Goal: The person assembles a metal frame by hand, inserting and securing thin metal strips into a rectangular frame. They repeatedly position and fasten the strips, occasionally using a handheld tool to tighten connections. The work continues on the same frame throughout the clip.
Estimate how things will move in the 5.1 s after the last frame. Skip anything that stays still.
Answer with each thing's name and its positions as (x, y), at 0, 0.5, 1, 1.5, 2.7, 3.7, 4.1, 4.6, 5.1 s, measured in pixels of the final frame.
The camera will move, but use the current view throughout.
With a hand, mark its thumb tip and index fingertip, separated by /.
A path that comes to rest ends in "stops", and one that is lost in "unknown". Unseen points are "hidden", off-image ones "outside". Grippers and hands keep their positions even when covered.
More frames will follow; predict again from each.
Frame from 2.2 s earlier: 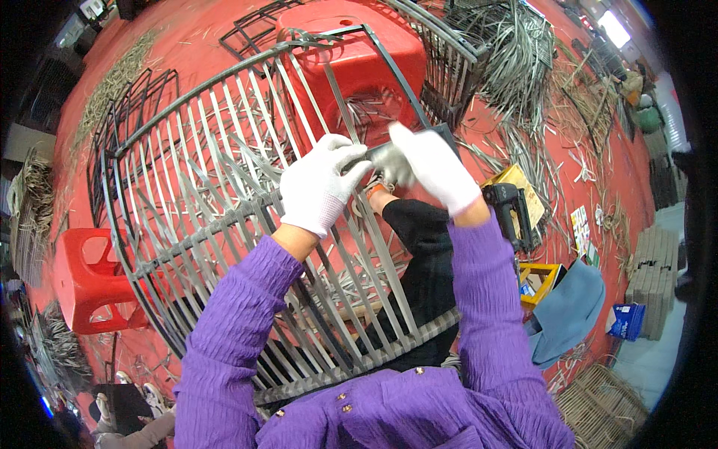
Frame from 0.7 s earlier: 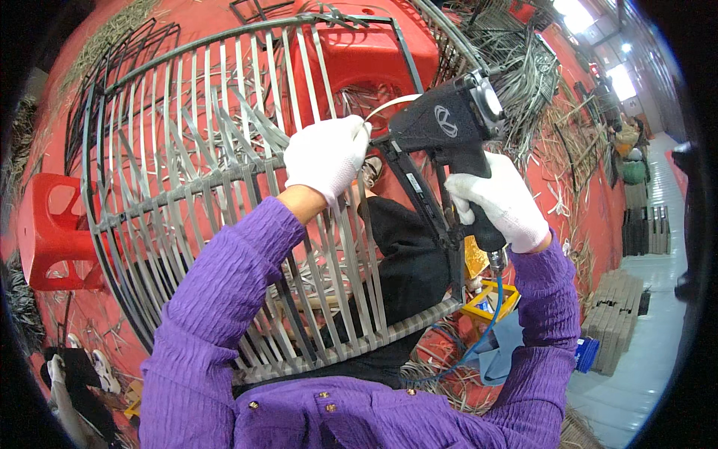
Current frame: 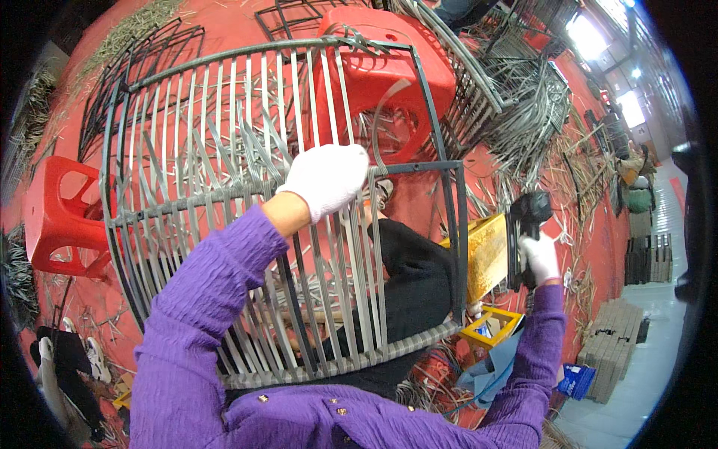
metal frame woven with grey strips: (269, 189) (272, 187) (264, 208) (251, 229) (248, 215) (246, 223) (250, 228) (268, 189) (273, 172)
black pneumatic staple gun: (527, 230) (487, 248) (489, 257) stops
flat grey weaving strip: (377, 123) (345, 127) (345, 127) (345, 127) (345, 127) (345, 127) (345, 127) hidden hidden
flat grey weaving strip: hidden hidden (329, 108) (318, 103) (312, 120) (318, 104) (303, 114) (354, 156) (362, 176)
left hand: (357, 169)/(349, 168) (330, 133)/(323, 135) (326, 41)/(320, 39) (313, 33)/(309, 36) (313, 38)/(309, 38) (316, 34)/(321, 37) (311, 41)/(306, 43) (167, 141)/(170, 122) (147, 327)/(143, 324)
right hand: (522, 238)/(523, 241) (488, 246)/(504, 234) (329, 152)/(325, 151) (300, 62)/(302, 51) (310, 203)/(313, 207) (321, 55)/(309, 53) (303, 61)/(305, 54) (380, 257)/(380, 257) (381, 321)/(382, 316)

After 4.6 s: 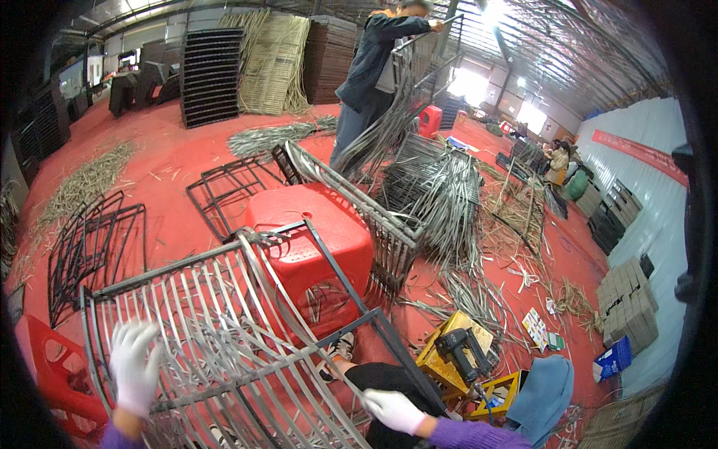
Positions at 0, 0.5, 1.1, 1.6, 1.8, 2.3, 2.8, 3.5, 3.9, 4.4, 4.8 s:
metal frame woven with grey strips: (247, 376) (249, 366) (261, 353) (257, 354) (258, 354) (259, 355) (251, 368) (252, 375) (255, 365) (270, 378) (267, 379)
flat grey weaving strip: (309, 331) (321, 348) (330, 356) (332, 357) (330, 361) (330, 357) (337, 394) (346, 405) (344, 404) (383, 443) outside
left hand: (151, 349)/(148, 333) outside outside outside outside outside outside outside outside outside (398, 432)/(412, 438)
right hand: (363, 402)/(363, 402) (387, 447)/(386, 443) (378, 443)/(379, 440) (377, 443)/(378, 440) (377, 443)/(378, 440) (379, 444)/(381, 442) (378, 446)/(378, 442) (374, 447)/(379, 444) (373, 448)/(380, 444) (392, 442)/(383, 441) outside

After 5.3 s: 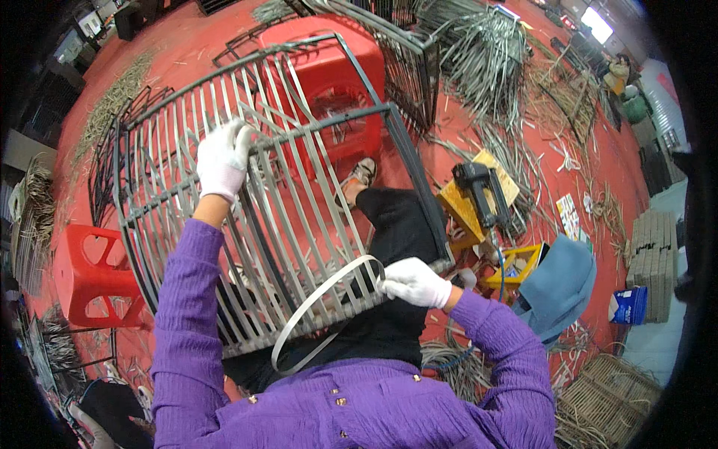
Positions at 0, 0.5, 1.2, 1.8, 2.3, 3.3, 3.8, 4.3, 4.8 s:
metal frame woven with grey strips: (256, 163) (255, 171) (256, 175) (253, 177) (249, 179) (256, 173) (258, 175) (263, 170) (262, 180)
flat grey weaving strip: (320, 294) (325, 275) (312, 125) (305, 99) (315, 107) (341, 125) (330, 106) (352, 98) (345, 92)
left hand: (252, 131)/(249, 124) (256, 165)/(256, 162) (268, 163)/(255, 179) (339, 147)/(330, 143) (328, 134)/(326, 137) (344, 141)/(340, 136) (327, 137)/(326, 139) (347, 133)/(345, 135) (346, 127)/(336, 146)
right hand: (380, 286)/(386, 290) (368, 255)/(373, 261) (320, 125)/(329, 128) (331, 125)/(333, 123) (327, 120)/(326, 132) (353, 151)/(353, 142) (341, 121)/(337, 130) (381, 106)/(364, 113) (480, 217)/(488, 207)

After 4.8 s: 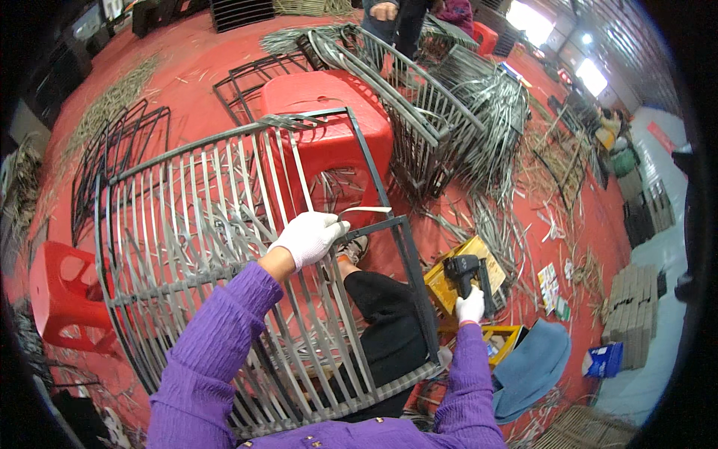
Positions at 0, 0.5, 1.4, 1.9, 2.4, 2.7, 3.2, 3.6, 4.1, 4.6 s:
metal frame woven with grey strips: (252, 269) (251, 265) (249, 266) (259, 264) (227, 273) (198, 293) (194, 301) (211, 309) (233, 322) (239, 329)
black pneumatic staple gun: (467, 281) (473, 262) (489, 254) (475, 282) stops
flat grey weaving strip: (357, 210) (358, 216) (318, 185) (332, 207) (271, 218) stops
flat grey weaving strip: hidden hidden hidden hidden hidden hidden (255, 180) (243, 138) (256, 128) (262, 136)
left hand: (347, 225)/(332, 241) (347, 223)/(335, 233) (330, 202)/(324, 226) (333, 242)/(319, 246) (305, 262)/(285, 257) (292, 274)/(276, 264) (219, 113)/(208, 109) (231, 92)/(233, 87) (244, 80)/(252, 78) (253, 87)/(248, 92)
right hand: (463, 300)/(472, 289) (474, 282)/(473, 276) (485, 260)/(489, 265) (451, 284)/(465, 267) (402, 304)/(407, 279) (361, 310)/(350, 306) (254, 179)/(250, 186) (244, 124)/(237, 129) (255, 94)/(247, 87) (246, 105)/(247, 93)

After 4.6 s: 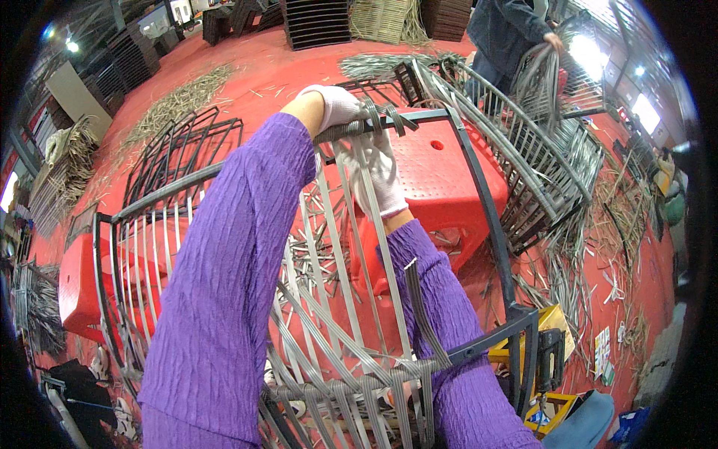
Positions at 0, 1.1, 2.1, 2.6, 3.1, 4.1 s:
metal frame woven with grey strips: (309, 391) (279, 378) (314, 309) (330, 307) (322, 374) (325, 391)
flat grey weaving strip: (368, 180) (351, 156) (375, 173) (401, 204) (431, 192) (411, 169)
left hand: (359, 118)/(349, 122) (356, 114)/(348, 122) (330, 115)/(337, 107) (359, 118)/(364, 114) (398, 144)/(403, 123) (397, 117)/(396, 117)
right hand: (355, 141)/(355, 125) (355, 145)/(349, 142) (419, 221)/(408, 211) (521, 285)/(524, 276) (449, 227)/(450, 212) (415, 157)/(397, 150)

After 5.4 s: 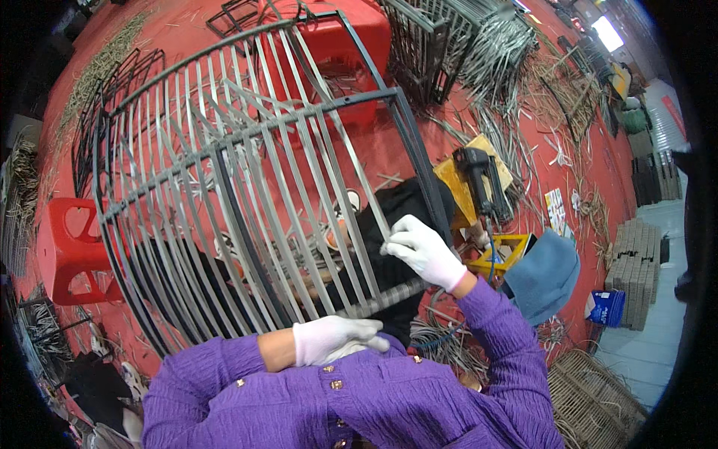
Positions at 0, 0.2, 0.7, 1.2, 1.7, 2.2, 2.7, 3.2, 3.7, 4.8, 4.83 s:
metal frame woven with grey strips: (245, 152) (248, 166) (244, 165) (251, 162) (249, 157) (244, 147) (247, 153) (244, 155) (243, 146) (235, 158) (236, 159)
black pneumatic staple gun: (480, 181) (480, 181) (480, 181) (480, 181) (480, 181) (480, 181) (480, 181) (480, 181) (480, 181) (389, 101) (389, 98)
flat grey weaving strip: (368, 191) (366, 220) (367, 243) (379, 295) (398, 220) (332, 101) (347, 119) (339, 130) (310, 161) (326, 39) (330, 37)
left hand: (368, 324)/(381, 329) (379, 310)/(389, 310) (395, 293)/(401, 298) (379, 239)/(386, 257) (301, 120)/(298, 117) (335, 110)/(332, 101) (348, 110)/(339, 116) (347, 112)/(341, 123) (326, 120)/(328, 110) (334, 97)/(323, 114) (334, 98)/(324, 114)
right hand: (391, 252)/(391, 253) (384, 274)/(386, 271) (379, 273)/(384, 273) (392, 291)/(386, 282) (373, 170)/(369, 179) (329, 109)/(337, 117) (362, 123)/(355, 105) (345, 148)/(339, 129) (378, 140)/(373, 126) (404, 126)/(407, 133) (402, 124)/(405, 131)

